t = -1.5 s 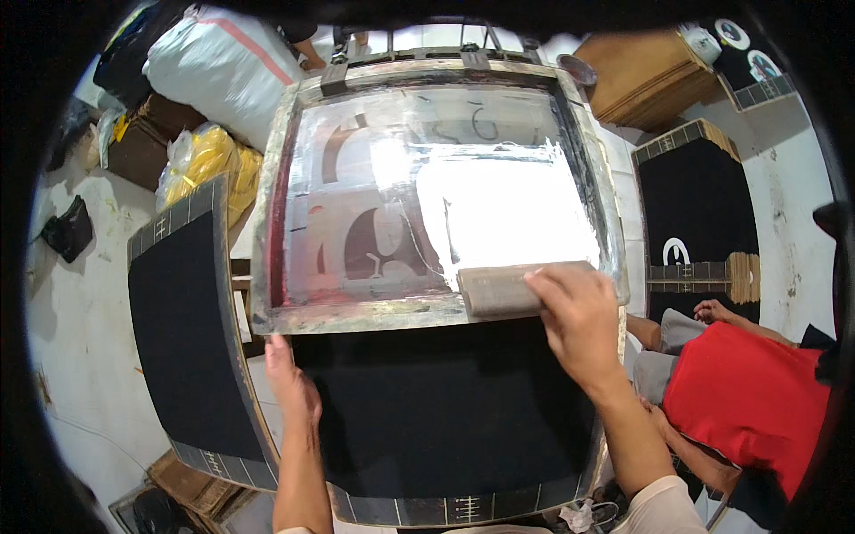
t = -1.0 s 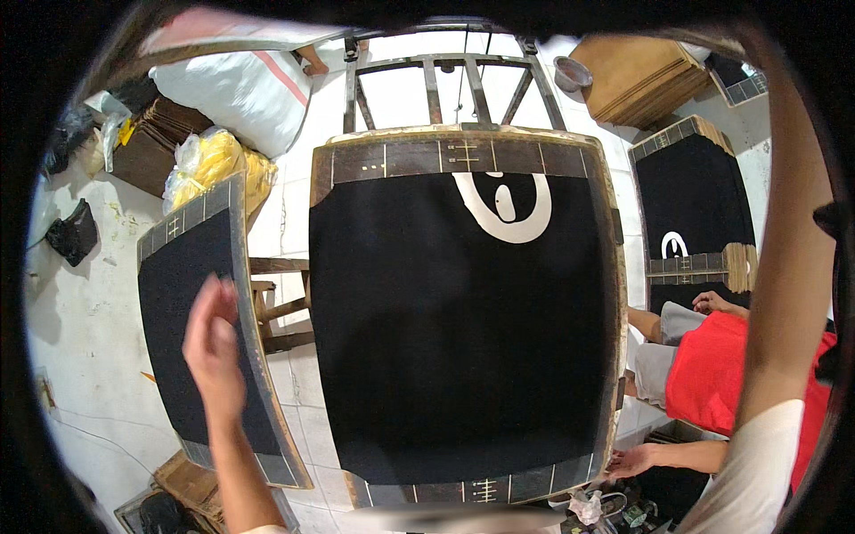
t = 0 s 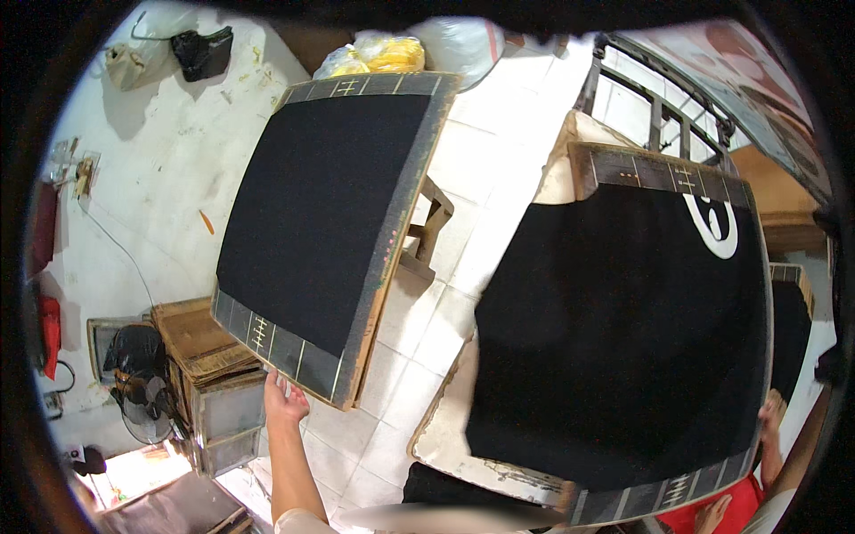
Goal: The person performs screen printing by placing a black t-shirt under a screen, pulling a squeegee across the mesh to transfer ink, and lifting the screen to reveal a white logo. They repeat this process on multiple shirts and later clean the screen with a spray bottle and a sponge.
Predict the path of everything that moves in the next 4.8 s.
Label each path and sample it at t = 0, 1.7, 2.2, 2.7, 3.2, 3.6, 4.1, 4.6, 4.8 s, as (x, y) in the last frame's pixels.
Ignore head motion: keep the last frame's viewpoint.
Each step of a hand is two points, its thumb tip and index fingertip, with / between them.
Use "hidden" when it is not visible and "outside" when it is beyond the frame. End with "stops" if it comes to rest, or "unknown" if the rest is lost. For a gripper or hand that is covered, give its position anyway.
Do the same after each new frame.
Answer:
screen printing frame: (741, 87) (688, 85) (709, 81) (694, 44) (728, 82) (707, 195) (631, 213) stops
wooden squeegee: hidden hidden hidden hidden hidden (755, 270) (692, 285) (696, 264) (703, 209)
board with black shirt: (327, 227) (541, 320) (570, 340) (579, 338) (591, 331) (624, 356) stops
left hand: (270, 371)/(285, 379) (361, 350)/(347, 362) (412, 409)/(391, 419) (425, 439)/(399, 429) (440, 417)/(408, 407) (559, 191)/(563, 183) (493, 243)/(471, 249) (517, 244)/(486, 245) (517, 242)/(490, 242)

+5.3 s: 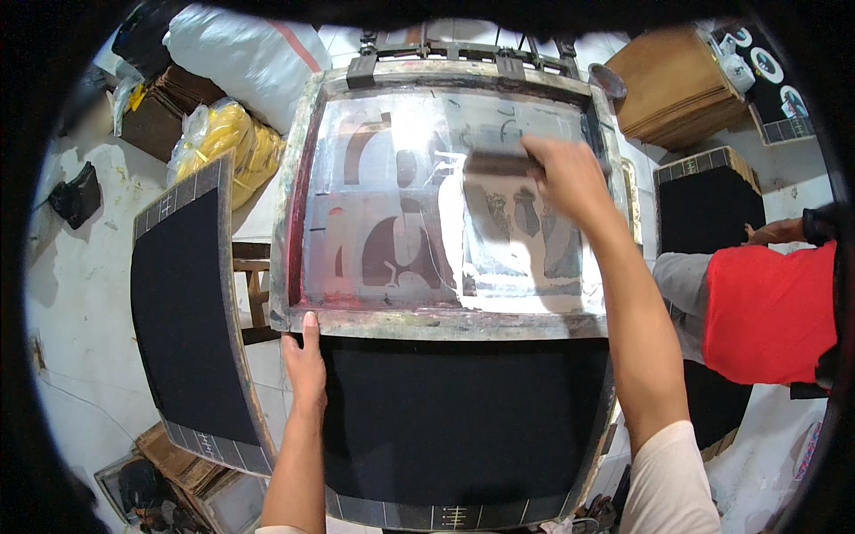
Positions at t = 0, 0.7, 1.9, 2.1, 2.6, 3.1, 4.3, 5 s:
screen printing frame: (448, 198) (447, 203) (483, 211) (317, 4) outside outside (608, 11) (183, 90)
wooden squeegee: (532, 167) (545, 282) (590, 293) hidden hidden hidden (706, 2) hidden
board with black shirt: (190, 320) (190, 320) (190, 320) (190, 320) (199, 314) (188, 336) (357, 356) (433, 368)
left hand: (309, 315)/(304, 315) (299, 327)/(295, 312) (204, 347)/(219, 317) (94, 271)/(111, 215) (225, 455)/(232, 457) (211, 471)/(212, 457) (271, 467)/(264, 463) (311, 483)/(310, 500)
right hand: (540, 180)/(535, 171) (549, 288)/(542, 272) (582, 297)/(633, 262) (731, 50)/(758, 72) (581, 471)/(584, 462) (652, 406)/(656, 396) outside/(704, 2) unknown

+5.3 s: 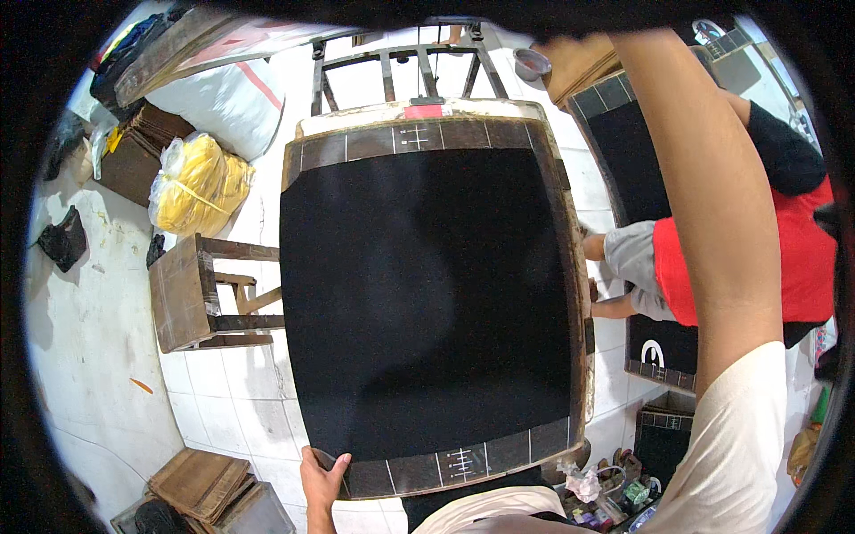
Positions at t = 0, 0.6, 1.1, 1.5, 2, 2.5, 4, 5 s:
screen printing frame: (234, 43) (227, 33) outside (359, 65) (403, 153) (398, 153) (390, 156) (394, 160)
wooden squeegee: hidden hidden hidden (493, 22) (473, 153) (533, 134) (436, 100) (447, 117)
board with black shirt: (427, 304) (427, 290) stops
left hand: (345, 458)/(321, 458) (349, 449)/(323, 449) (347, 440)/(322, 446) (237, 244)/(229, 218) (295, 250)/(311, 264) (283, 268)/(279, 285) (296, 265)/(284, 273) (294, 263)/(285, 273)
right hand: outside outside outside (466, 31)/(522, 17) (485, 157)/(488, 148) (531, 131)/(548, 124) (446, 105)/(438, 92) (456, 120)/(452, 109)

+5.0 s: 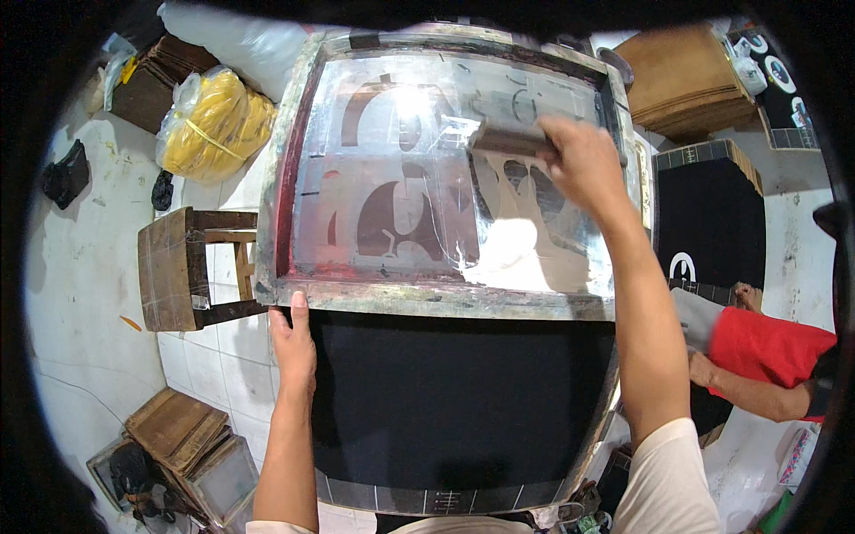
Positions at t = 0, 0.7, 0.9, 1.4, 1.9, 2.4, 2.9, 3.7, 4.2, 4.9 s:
screen printing frame: (448, 171) (446, 169) (447, 167) (448, 170) (452, 173) (471, 172) hidden outside (459, 172) (461, 164)
wooden squeegee: (537, 144) (544, 200) (547, 256) (548, 211) (541, 289) (546, 281) (601, 233) (753, 57) (548, 245) (526, 289)
left hand: (298, 292)/(287, 287) (298, 295)/(291, 288) (300, 295)/(289, 287) (294, 293)/(289, 289) (288, 296)/(283, 286) (258, 304)/(258, 286) unknown
right hand: (548, 153)/(547, 137) (557, 203)/(551, 198) (555, 260)/(550, 242) (555, 219)/(549, 205) (561, 289)/(548, 267) (564, 298)/(595, 262) unknown

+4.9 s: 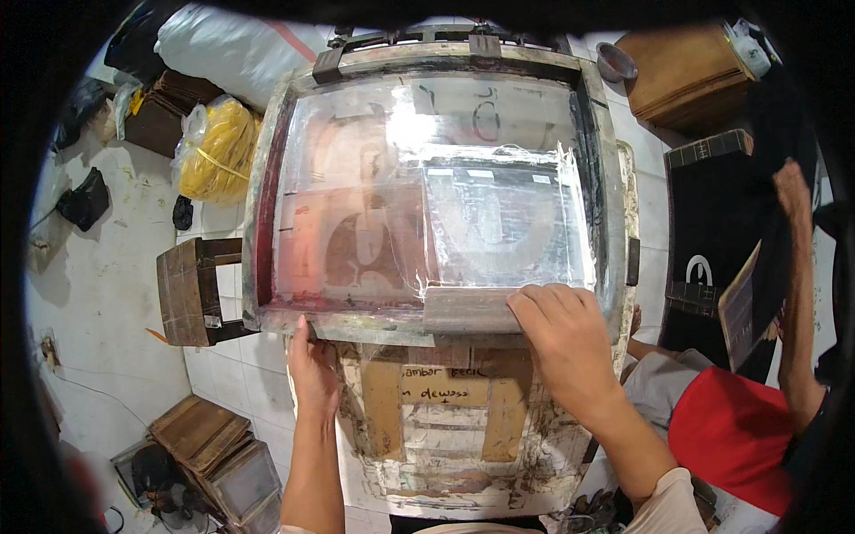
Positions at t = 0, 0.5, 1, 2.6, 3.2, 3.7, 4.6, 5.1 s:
screen printing frame: (430, 187) (439, 187) (450, 184) (451, 184) (455, 183) (456, 182) (419, 211) (403, 207)
black disc with blue strap: hidden hidden hidden hidden hidden hidden (674, 507) (534, 481)
left hand: (300, 321)/(311, 314) (297, 322)/(311, 312) (296, 322)/(309, 312) (298, 321)/(311, 315) (299, 321)/(310, 318) (298, 323)/(309, 311) (313, 307)/(323, 296) (333, 299)/(336, 292)
right hand: (535, 329)/(523, 304) (568, 333)/(554, 298) (581, 342)/(572, 288) (580, 355)/(563, 307) (570, 362)/(557, 318) (590, 384)/(579, 388) (709, 526)/(701, 526) (555, 477)/(565, 456)

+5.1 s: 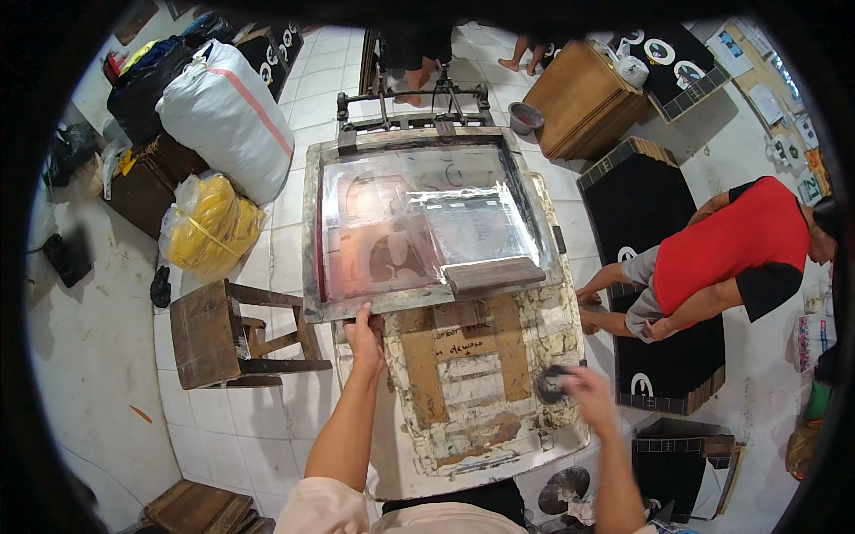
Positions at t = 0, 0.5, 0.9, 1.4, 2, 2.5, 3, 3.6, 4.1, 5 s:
screen printing frame: (425, 220) (434, 226) (444, 222) stops
black disc with blue strap: (552, 384) (422, 318) stops
clear spray bottle: hidden hidden hidden outside outside outside (710, 445) (649, 275) (643, 270) (628, 260)
left hand: (368, 304)/(366, 302) (359, 304)/(361, 303) (344, 287)/(357, 286) (425, 324)/(409, 314) (505, 489)/(492, 477) (494, 450)/(488, 441) (501, 374)/(447, 361) unknown
right hand: (565, 383)/(565, 371) (444, 347)/(451, 329) (556, 491)/(557, 487) outside outside outside (711, 430)/(699, 413) (623, 284)/(628, 272) (622, 272)/(625, 268) (608, 263)/(610, 261)

